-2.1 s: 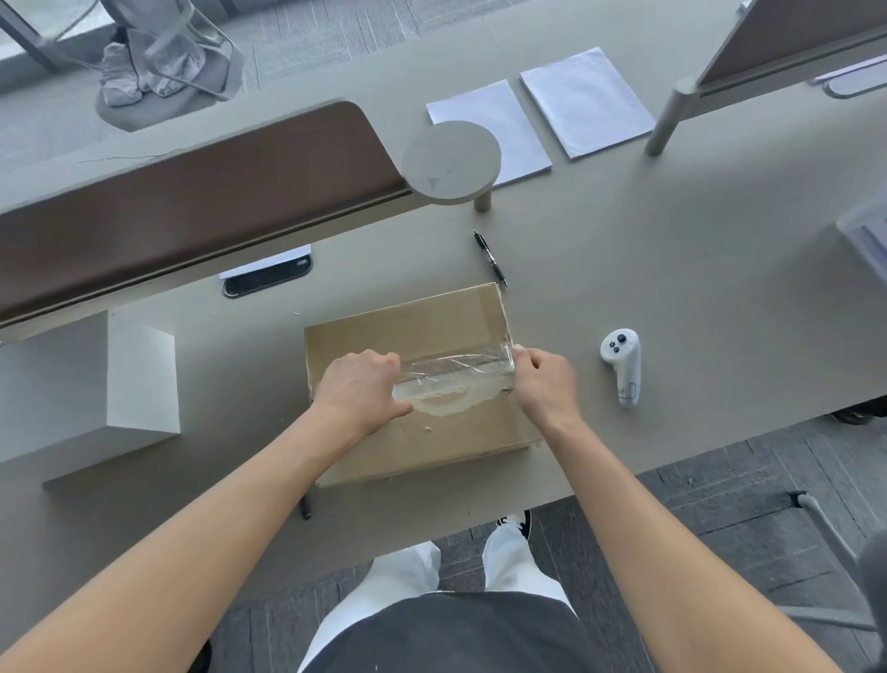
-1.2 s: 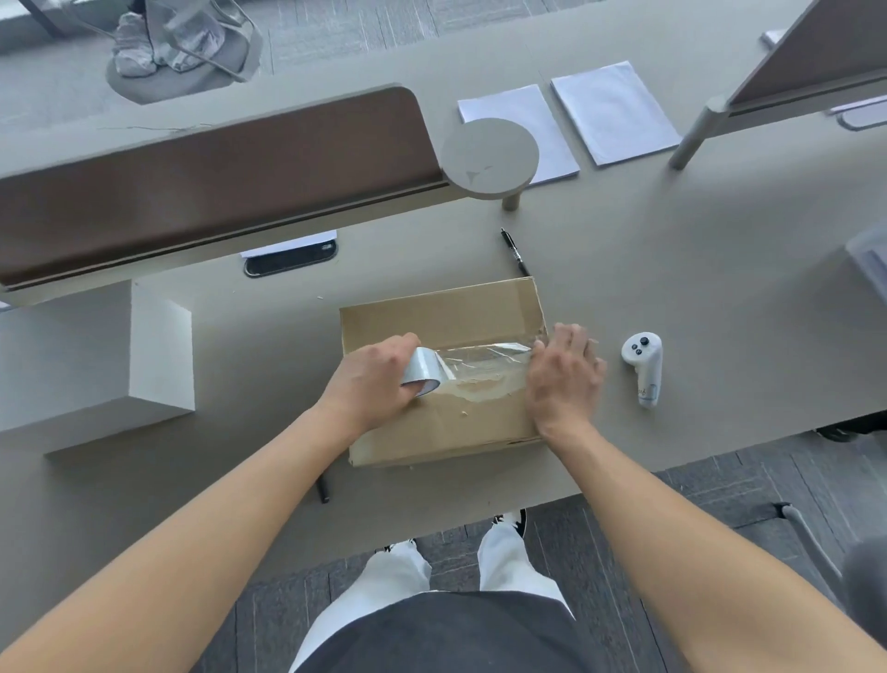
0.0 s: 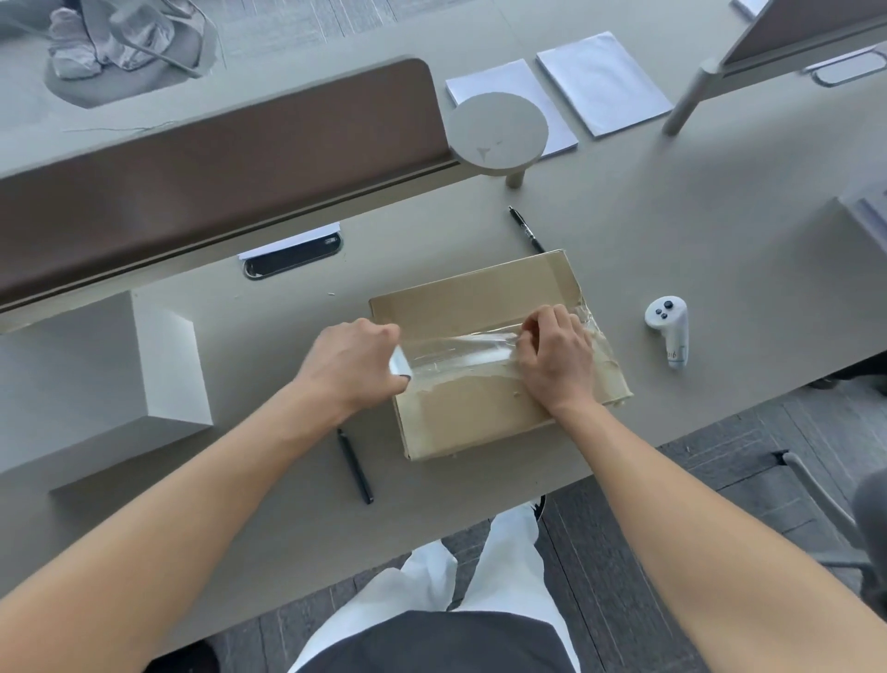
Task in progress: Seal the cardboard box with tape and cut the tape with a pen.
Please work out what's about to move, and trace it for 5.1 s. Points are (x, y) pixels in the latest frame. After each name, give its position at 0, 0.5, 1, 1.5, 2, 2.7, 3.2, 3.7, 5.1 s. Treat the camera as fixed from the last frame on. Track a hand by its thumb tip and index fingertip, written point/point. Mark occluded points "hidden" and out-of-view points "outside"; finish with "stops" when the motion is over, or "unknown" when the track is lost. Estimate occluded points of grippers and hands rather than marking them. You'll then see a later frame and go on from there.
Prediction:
brown PICO cardboard box: (496, 352) (493, 354) (466, 359) (459, 359) (465, 353) (457, 357) stops
roll of clear tape: (396, 364) (348, 390) (347, 394) (365, 399) (352, 409) (335, 418) (337, 408) (337, 416) (349, 423)
thick black pen: (355, 466) (355, 466) (355, 466) (355, 466) (355, 466) (355, 466) (345, 457) (373, 465) (378, 395)
left hand: (403, 370)/(385, 348) (354, 397)/(337, 376) (354, 402)/(341, 373) (375, 402)/(352, 391) (358, 390)/(360, 380) (345, 385)/(358, 386) (341, 386)/(355, 386) (340, 391)/(354, 394) (352, 387)/(361, 396)
right hand: (529, 336)/(531, 333) (521, 338)/(531, 337) (407, 361)/(417, 362) (390, 367)/(408, 368) (386, 365)/(417, 364) (381, 375)/(398, 375) (342, 474)/(362, 470) (388, 494)/(393, 474) (394, 409)/(389, 403)

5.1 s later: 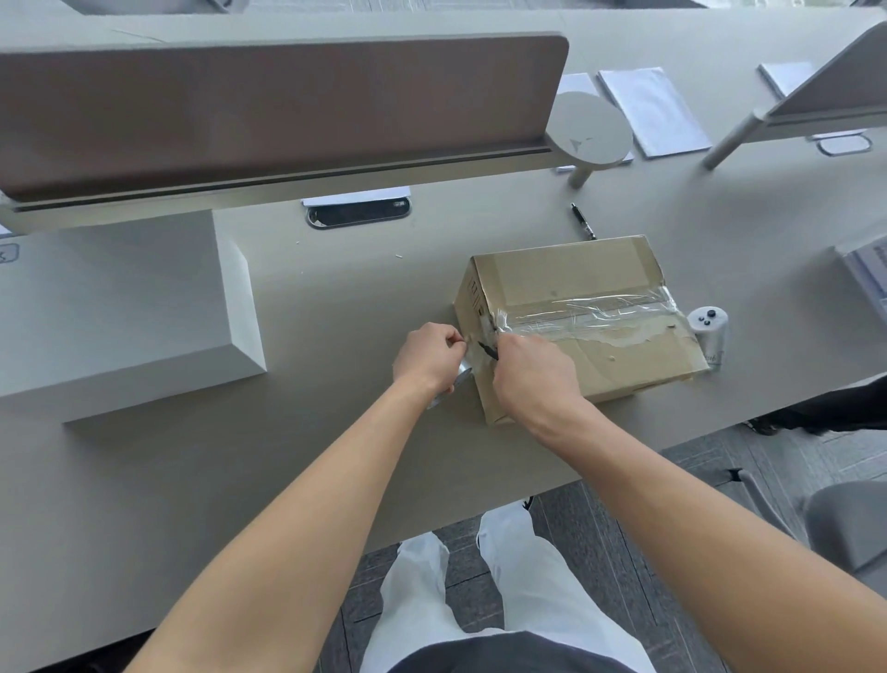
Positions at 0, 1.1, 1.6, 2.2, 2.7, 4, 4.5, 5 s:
roll of clear tape: (449, 377) (404, 371) (367, 379) (368, 384) (360, 387) (360, 387) (365, 388) (370, 384)
thick black pen: (489, 351) (537, 280) (518, 292) (517, 292) (516, 292) (518, 306) (435, 407) (435, 427)
left hand: (458, 341)/(464, 353) (413, 366)/(416, 353) (391, 384)/(399, 368) (382, 405)/(399, 358) (394, 385)/(398, 377) (381, 402)/(387, 347) (368, 411)/(356, 381) (382, 384)/(378, 369)
right hand: (516, 364)/(506, 359) (504, 318)/(519, 301) (482, 335)/(513, 297) (491, 343)/(513, 298) (482, 337)/(512, 301) (485, 329)/(505, 274) (443, 425)/(445, 418) (440, 409)/(444, 399)

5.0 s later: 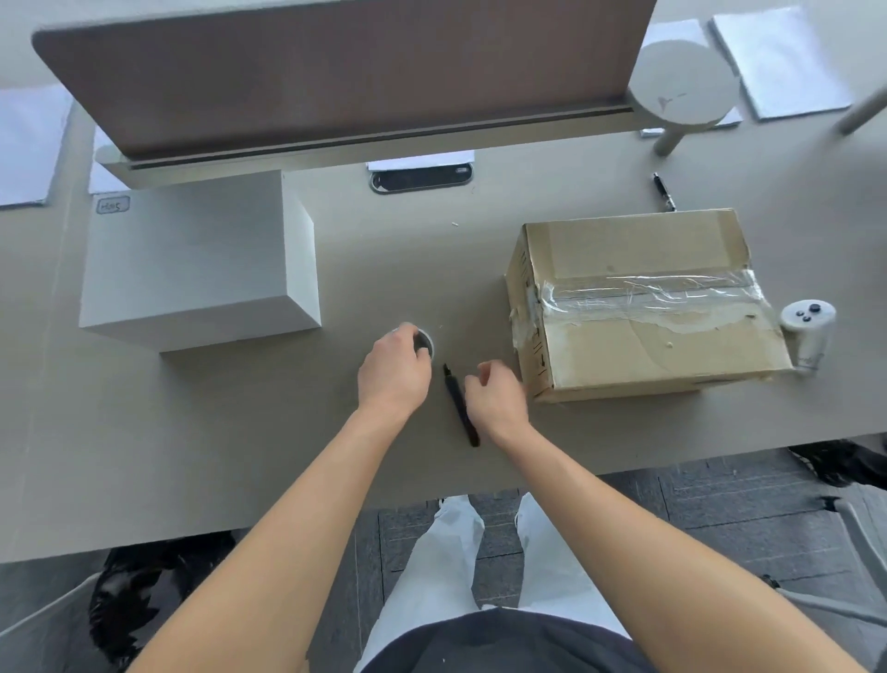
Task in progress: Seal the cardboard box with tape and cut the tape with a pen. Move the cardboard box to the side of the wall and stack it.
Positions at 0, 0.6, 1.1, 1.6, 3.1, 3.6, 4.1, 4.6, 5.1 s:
brown PICO cardboard box: (643, 304) (649, 310) (642, 305) (634, 306) outside hidden hidden hidden hidden
left hand: (417, 345)/(416, 331) (572, 285)/(533, 291) (571, 280)/(526, 297) (567, 285)/(534, 302) outside unknown
right hand: (475, 378)/(481, 369) (679, 289)/(676, 291) (754, 264)/(733, 305) (751, 273)/(716, 290) outside unknown

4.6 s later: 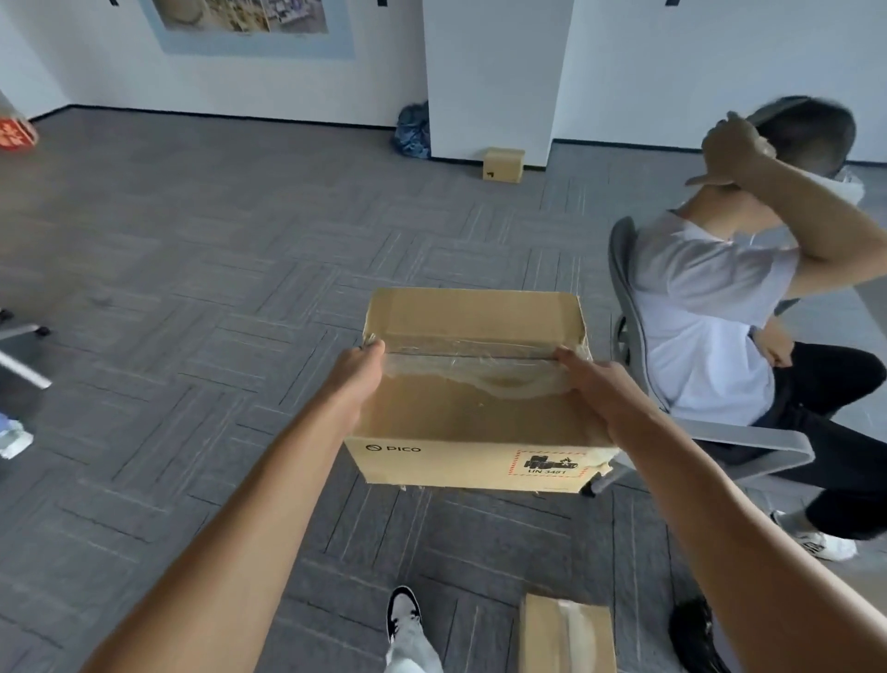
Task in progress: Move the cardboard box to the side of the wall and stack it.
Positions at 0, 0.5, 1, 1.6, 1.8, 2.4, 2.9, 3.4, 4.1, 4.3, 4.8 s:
brown PICO cardboard box: (477, 389) (452, 216) (485, 126) (481, 72) (487, 67) (503, 51) (499, 50) (502, 104) (505, 139) stops
left hand: (376, 339)/(384, 362) (393, 178)/(395, 191) (443, 100)/(445, 108) (451, 53)/(450, 68) (459, 52)/(461, 58) (480, 38)/(477, 50) (480, 41)/(477, 50) (486, 96)/(484, 102) (491, 129)/(490, 136) stops
right hand: (551, 347)/(552, 377) (503, 191)/(503, 216) (522, 106)/(521, 128) (509, 55)/(506, 71) (513, 55)/(510, 69) (524, 39)/(522, 50) (518, 41)/(515, 50) (520, 100)/(518, 107) (521, 132)/(521, 139) stops

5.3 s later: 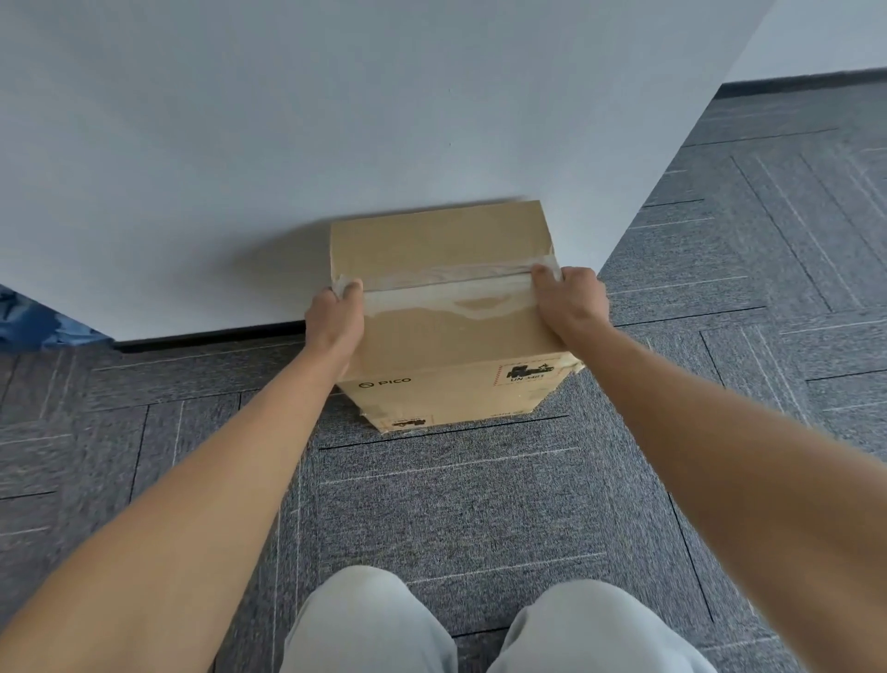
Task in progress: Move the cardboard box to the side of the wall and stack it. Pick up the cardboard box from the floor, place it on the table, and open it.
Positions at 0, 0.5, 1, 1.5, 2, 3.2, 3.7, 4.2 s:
brown PICO cardboard box: (449, 304) (449, 310) (483, 269) (483, 269) hidden hidden hidden hidden
left hand: (352, 279)/(349, 297) (369, 298)/(334, 298) unknown

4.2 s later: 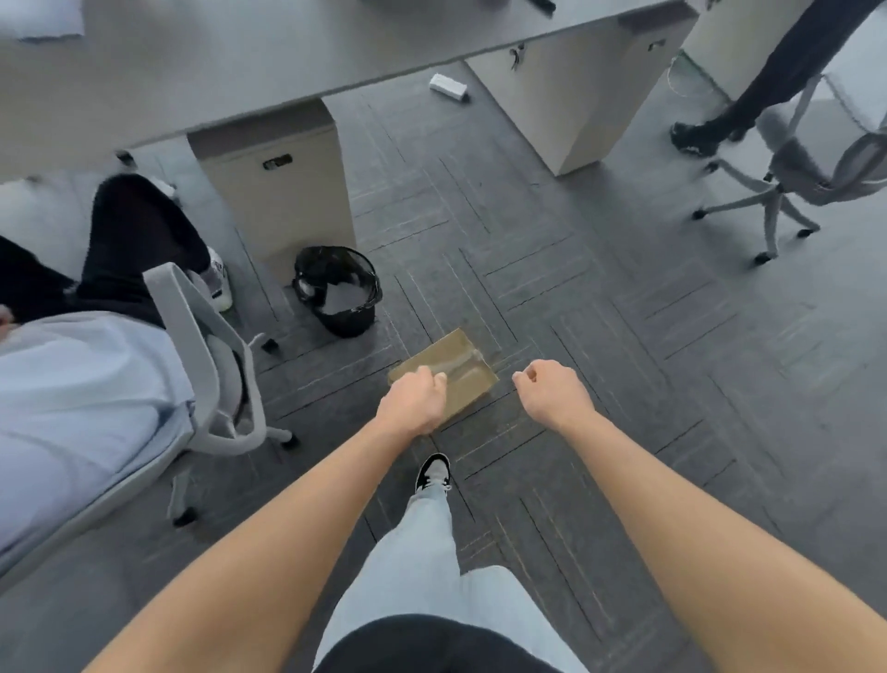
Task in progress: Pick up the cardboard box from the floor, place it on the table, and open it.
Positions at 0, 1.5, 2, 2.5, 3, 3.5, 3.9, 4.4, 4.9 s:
brown taped cardboard box: (450, 376) (441, 379) (445, 370) (492, 279) (584, 165) (658, 79) (673, 16) outside outside
left hand: (438, 373)/(428, 388) (417, 387)/(401, 398) (417, 378)/(409, 388) (454, 270)/(441, 284) (546, 114)/(530, 139) (636, 17)/(610, 41) outside outside outside
right hand: (524, 374)/(531, 395) (468, 353)/(481, 349) (472, 343)/(479, 350) (544, 242)/(551, 254) (689, 100)/(688, 132) (766, 13)/(758, 41) outside outside outside

